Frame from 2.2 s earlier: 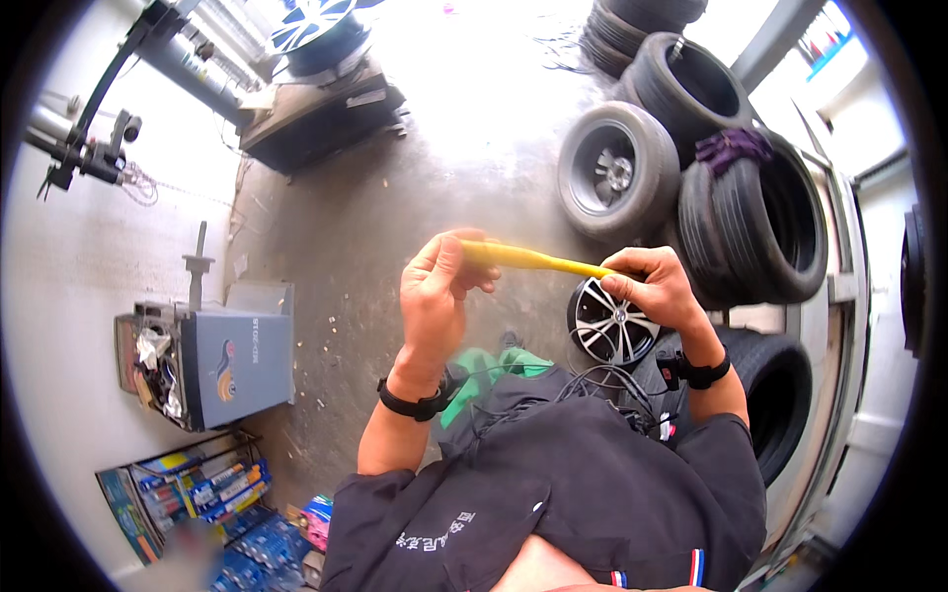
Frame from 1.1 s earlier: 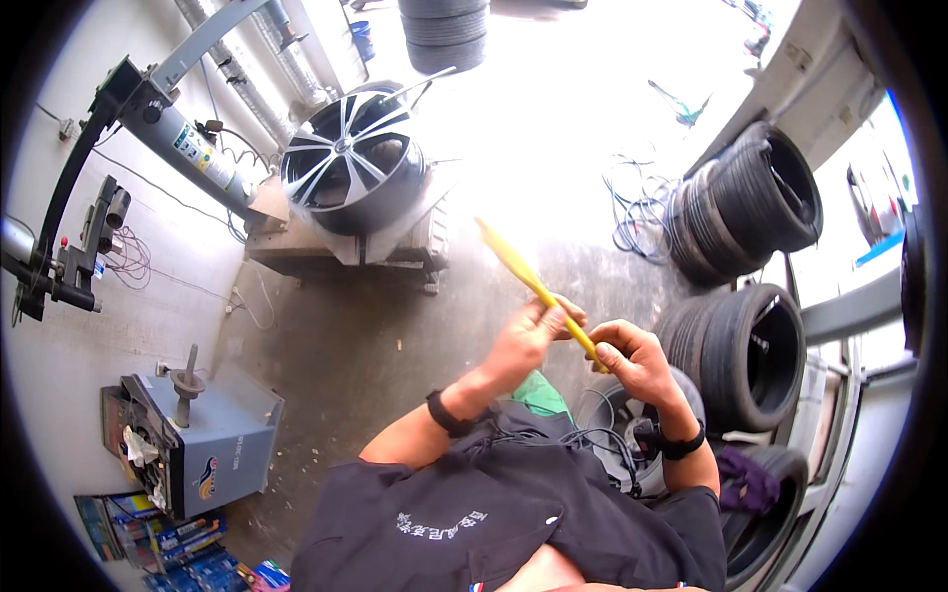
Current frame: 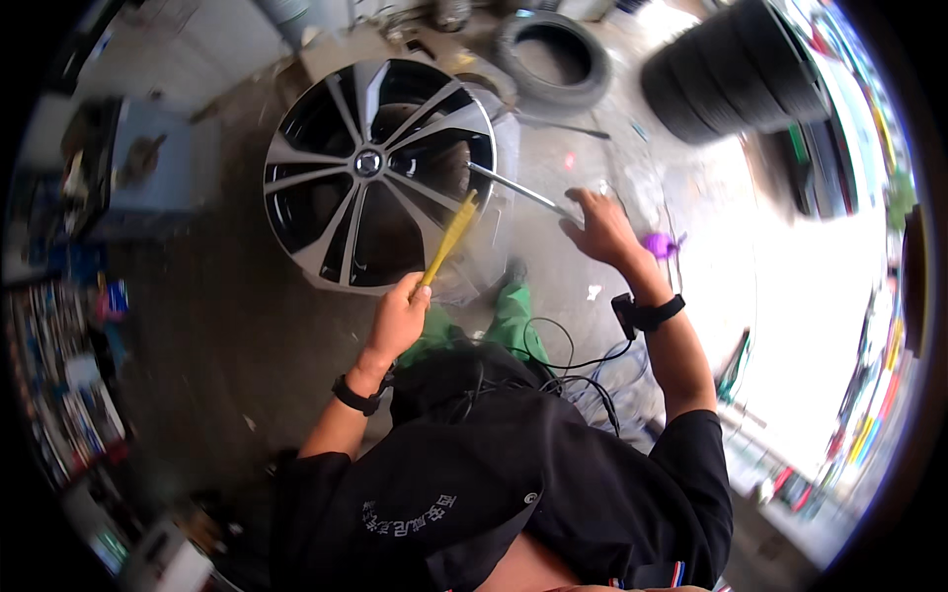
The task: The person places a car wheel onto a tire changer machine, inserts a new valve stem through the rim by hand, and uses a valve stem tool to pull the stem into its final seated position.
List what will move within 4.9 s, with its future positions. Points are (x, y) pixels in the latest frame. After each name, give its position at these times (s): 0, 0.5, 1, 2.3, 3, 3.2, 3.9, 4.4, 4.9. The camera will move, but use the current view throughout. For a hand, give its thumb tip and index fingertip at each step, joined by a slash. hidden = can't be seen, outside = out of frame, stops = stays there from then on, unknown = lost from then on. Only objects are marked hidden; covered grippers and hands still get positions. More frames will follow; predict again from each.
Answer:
yellow plastic pry lever: (438, 259) (468, 252) (483, 220) (487, 217) (480, 215) (477, 208) (429, 230) (425, 233) (464, 252)
metal valve stem puller: (530, 194) (523, 180) (522, 180) (521, 178) (521, 180) (517, 183) (517, 193) (517, 196) (546, 166)
left hand: (426, 290)/(429, 282) (463, 280)/(460, 276) (481, 244)/(482, 243) (486, 244)/(483, 256) (480, 247)/(460, 256) (477, 245)/(441, 240) (448, 258)/(421, 253) (443, 261)/(422, 256) (470, 282)/(455, 272)
right hand: (567, 223)/(571, 199) (558, 191)/(560, 189) (565, 191)/(564, 187) (559, 197)/(584, 197) (557, 196)/(578, 196) (557, 203)/(571, 200) (550, 212)/(564, 218) (558, 216)/(562, 219) (587, 179)/(583, 171)

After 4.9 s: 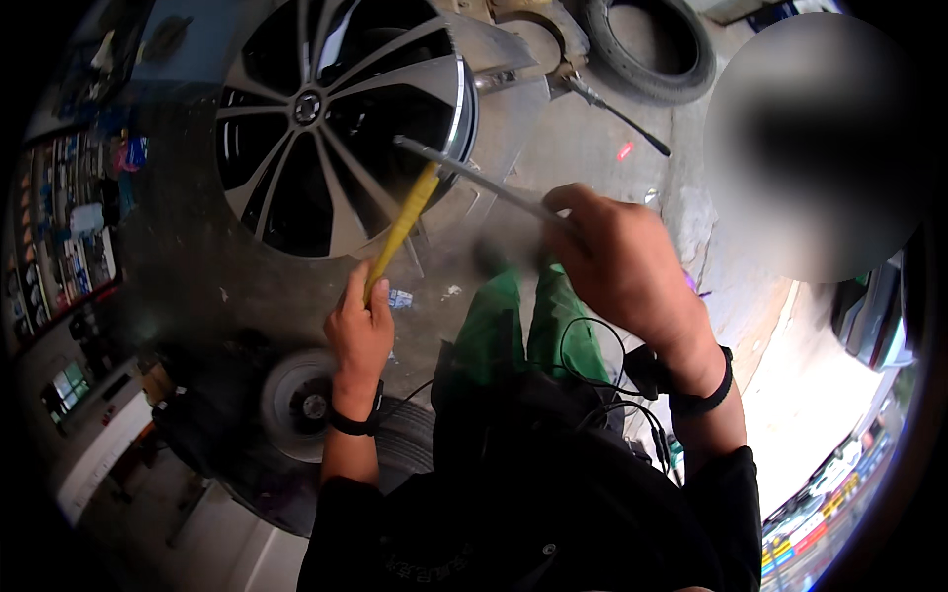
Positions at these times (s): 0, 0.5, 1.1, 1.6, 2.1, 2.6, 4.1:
yellow plastic pry lever: (393, 243) (332, 223) (337, 131) (362, 121) (364, 112) (364, 97) (388, 123)
metal valve stem puller: (496, 189) (418, 226) (348, 237) (358, 253) (377, 248) (391, 243) (400, 251)
left hand: (385, 281)/(373, 263) (355, 267)/(373, 285) (368, 175)/(361, 156) (384, 167)/(384, 156) (394, 147)/(395, 145) (393, 142)/(391, 146) (396, 173)/(397, 133)
right hand: (561, 232)/(566, 214) (440, 313)/(433, 273) (348, 375)/(342, 351) (453, 227)/(459, 220) (452, 204)/(452, 204) (407, 267)/(411, 269) (395, 361)/(411, 331)

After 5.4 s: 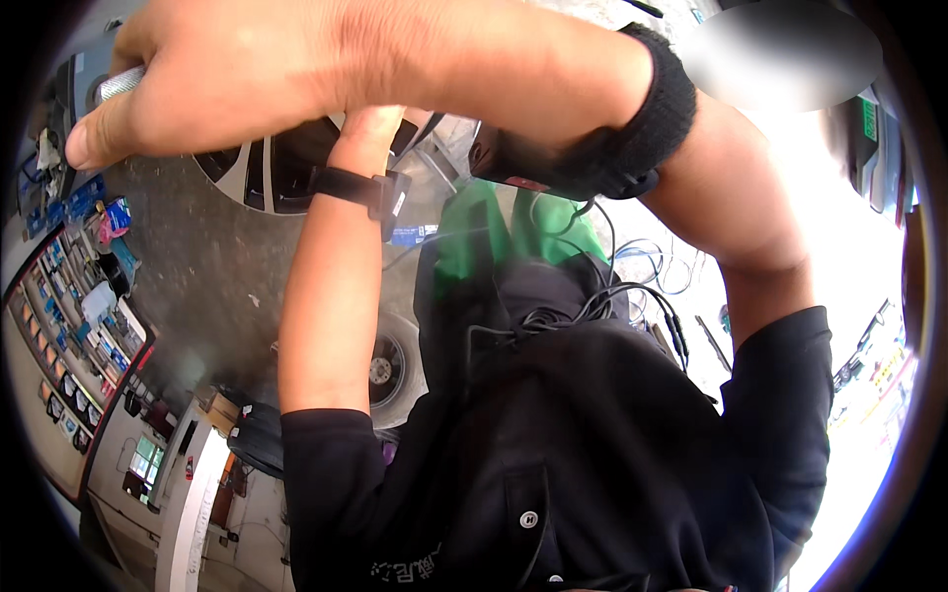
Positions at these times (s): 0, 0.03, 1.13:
metal valve stem puller: (121, 84) (126, 74) (256, 27)
right hand: (133, 152)/(172, 108) (150, 147)/(182, 102) (211, 27)/(196, 14)

